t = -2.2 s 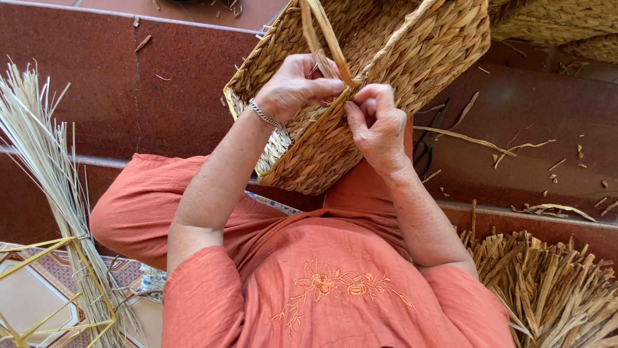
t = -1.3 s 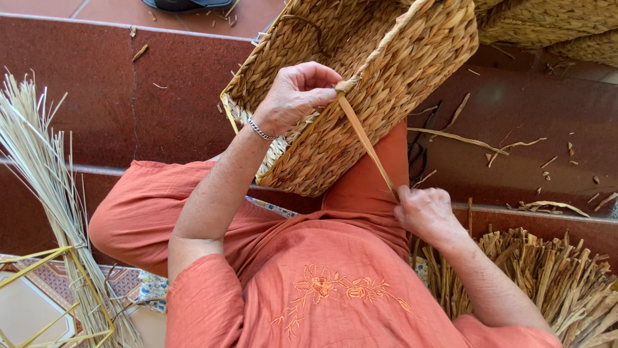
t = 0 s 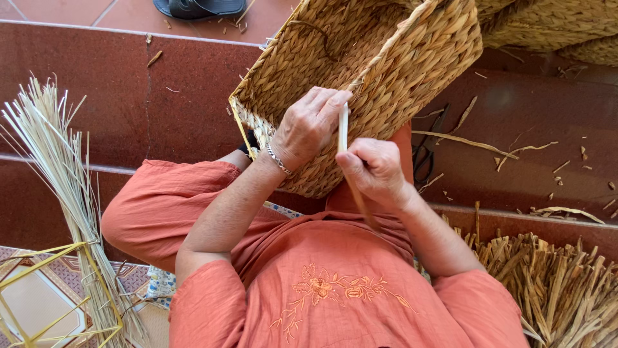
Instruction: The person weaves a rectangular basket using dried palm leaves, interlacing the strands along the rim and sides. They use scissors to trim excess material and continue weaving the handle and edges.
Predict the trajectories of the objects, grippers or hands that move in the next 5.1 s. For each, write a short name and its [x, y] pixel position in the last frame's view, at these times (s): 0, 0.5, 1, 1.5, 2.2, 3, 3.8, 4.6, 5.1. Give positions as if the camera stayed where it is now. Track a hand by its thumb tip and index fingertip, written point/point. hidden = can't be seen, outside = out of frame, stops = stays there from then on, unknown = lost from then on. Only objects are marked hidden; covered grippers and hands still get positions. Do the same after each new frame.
dried palm leaf strand: [348, 166] [297, 57] [286, 63] [303, 64] [310, 62] [365, 146] [354, 165] [287, 71] [298, 70]
left hand: [345, 108]/[348, 87] [292, 40]/[291, 30] [247, 25]/[244, 20] [330, 91]/[330, 80] [337, 94]/[340, 89] [343, 98]/[346, 94] [338, 122]/[340, 81] [270, 46]/[233, 17] [283, 63]/[298, 75]
right hand: [342, 153]/[347, 165] [359, 96]/[358, 67] [348, 109]/[358, 73] [349, 111]/[362, 69] [343, 110]/[352, 102] [390, 208]/[405, 192] [343, 151]/[355, 156] [348, 113]/[366, 64] [347, 116]/[369, 66]

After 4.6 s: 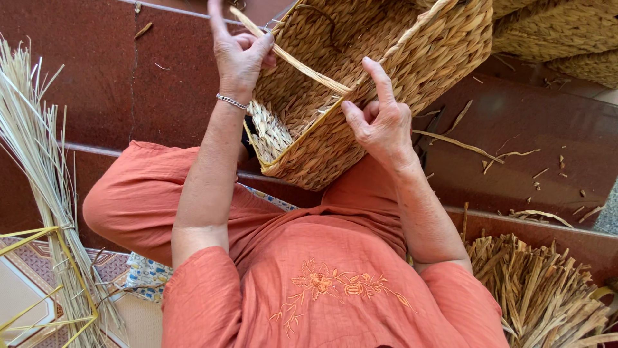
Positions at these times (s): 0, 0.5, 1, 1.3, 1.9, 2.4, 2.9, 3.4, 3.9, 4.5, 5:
dried palm leaf strand: [288, 58] [300, 58] [305, 67] [310, 66] [316, 73] [356, 150] [351, 163] [340, 168] [287, 115] [293, 56] [296, 68]
left hand: [272, 29]/outside [286, 49]/[299, 63] [322, 87]/[323, 81] [330, 98]/[331, 91] [335, 94]/[338, 86] [336, 99]/[339, 90] [331, 106]/[330, 92] [333, 110]/[328, 94] [324, 82]/[326, 97] [293, 51]/[284, 17] [280, 39]/[295, 56]
right hand: [348, 106]/[372, 58] [347, 110]/[374, 60] [345, 110]/[372, 62] [345, 110]/[372, 62] [344, 109]/[348, 107] [376, 198]/[382, 195] [342, 138]/[343, 137] [337, 151]/[340, 156] [344, 101]/[351, 68] [340, 117]/[361, 68] [342, 110]/[361, 69]

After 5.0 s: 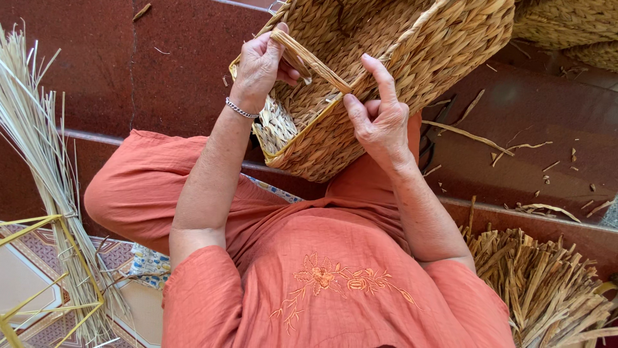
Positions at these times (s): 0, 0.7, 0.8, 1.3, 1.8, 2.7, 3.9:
rectangular woven basket: [371, 70] [371, 69] [370, 70] [370, 69] [370, 67] [369, 70] [364, 56]
dried palm leaf strand: [301, 54] [315, 65] [313, 66] [331, 65] [343, 92] [335, 120] [327, 65]
left hand: [285, 22]/[301, 41] [327, 81]/[329, 72] [330, 85]/[329, 70] [344, 89]/[348, 75] [327, 67]/[332, 72] [330, 100]/[338, 78] [325, 55]/[332, 49]
right hand: [348, 99]/[370, 55] [351, 105]/[369, 60] [348, 105]/[368, 60] [344, 99]/[363, 83] [358, 123]/[361, 128] [333, 133]/[341, 131] [363, 76]/[364, 47]

